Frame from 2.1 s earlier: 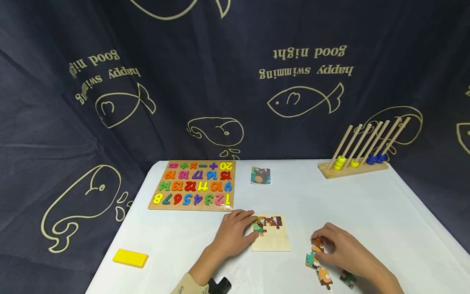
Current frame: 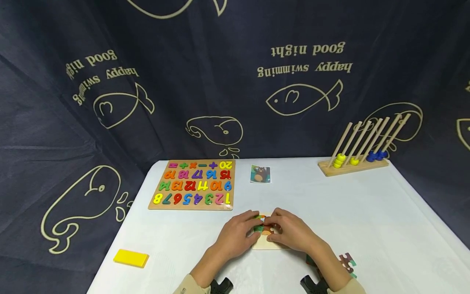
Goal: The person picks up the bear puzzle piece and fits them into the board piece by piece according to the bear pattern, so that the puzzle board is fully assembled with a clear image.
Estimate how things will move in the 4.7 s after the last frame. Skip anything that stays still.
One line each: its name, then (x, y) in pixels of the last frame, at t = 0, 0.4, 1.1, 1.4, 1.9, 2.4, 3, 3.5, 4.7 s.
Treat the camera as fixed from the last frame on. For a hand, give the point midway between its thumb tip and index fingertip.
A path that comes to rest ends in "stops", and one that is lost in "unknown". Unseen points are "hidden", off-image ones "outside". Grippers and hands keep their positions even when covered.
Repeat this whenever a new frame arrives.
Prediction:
dark brown bear arm puzzle piece: (346, 259) (346, 259) (346, 259) (346, 259) (346, 259) (346, 259) (344, 256) (342, 254) (299, 231)
left hand: (263, 229) (263, 230) (263, 231) (263, 231) (263, 231) (264, 233) stops
right hand: (266, 234) (270, 229) (272, 230) (272, 230) (287, 223) (323, 238) (344, 255) (345, 257) (302, 235)

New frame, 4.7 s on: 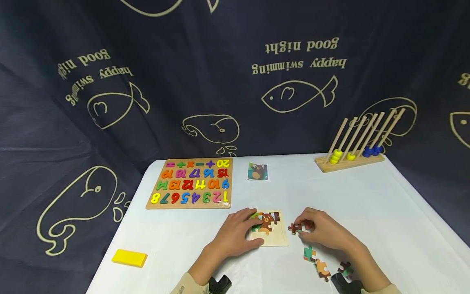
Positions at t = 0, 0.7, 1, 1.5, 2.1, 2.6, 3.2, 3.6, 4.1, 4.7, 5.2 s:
dark brown bear arm puzzle piece: (296, 228) (276, 225) stops
teal and tan corner puzzle piece: (309, 253) (309, 253) (309, 253) (309, 253) (309, 253) (309, 253) (305, 250) (295, 242) (286, 239) (279, 236) (261, 235)
right hand: (299, 231) (277, 229) (278, 227) (281, 225) (281, 224) (289, 222) (302, 254) (294, 246) (283, 244) (277, 241) (260, 239)

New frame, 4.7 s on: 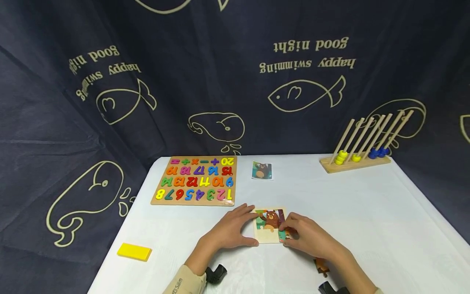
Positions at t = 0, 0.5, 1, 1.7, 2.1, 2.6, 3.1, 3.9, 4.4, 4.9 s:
teal and tan corner puzzle piece: (283, 235) (266, 233) (264, 232) stops
tan bear belly puzzle piece: (322, 266) (322, 266) (322, 266) (322, 266) (322, 266) (322, 266) (322, 266) (322, 265) (317, 257) (315, 255)
right hand: (281, 240) (264, 237) (269, 229) (268, 232) (268, 233) (268, 234) (281, 236) (322, 266) (317, 263) (312, 261)

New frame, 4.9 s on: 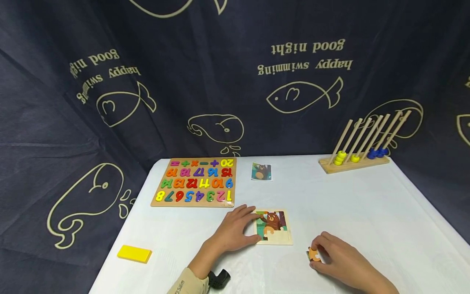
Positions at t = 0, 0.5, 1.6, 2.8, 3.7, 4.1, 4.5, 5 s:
tan bear belly puzzle piece: (314, 255) (315, 253) (312, 250) (278, 235) (270, 233) stops
right hand: (311, 261) (312, 259) (315, 254) (281, 241) (273, 238) (277, 232) stops

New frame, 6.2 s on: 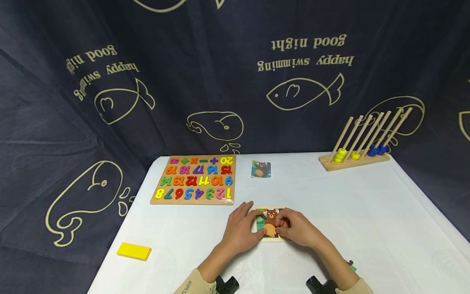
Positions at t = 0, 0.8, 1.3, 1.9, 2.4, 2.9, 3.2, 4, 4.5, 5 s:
green and brown corner puzzle piece: (352, 265) (352, 265) (352, 265) (352, 265) (348, 263) (331, 245) (316, 241) (291, 235) (284, 232) (284, 232)
right hand: (279, 229) (279, 229) (303, 227) (343, 266) (346, 267) (327, 251) (313, 244) (288, 239) (284, 233) (285, 233)

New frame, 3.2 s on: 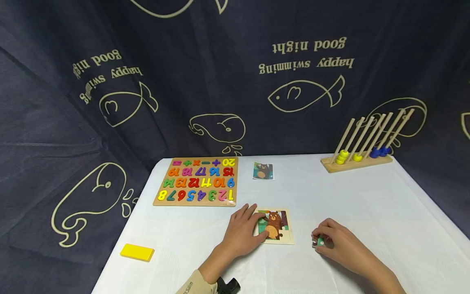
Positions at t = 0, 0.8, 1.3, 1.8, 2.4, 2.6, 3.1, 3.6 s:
green and brown corner puzzle piece: (318, 242) (292, 236) (286, 233) stops
right hand: (315, 245) (290, 240) (286, 234) stops

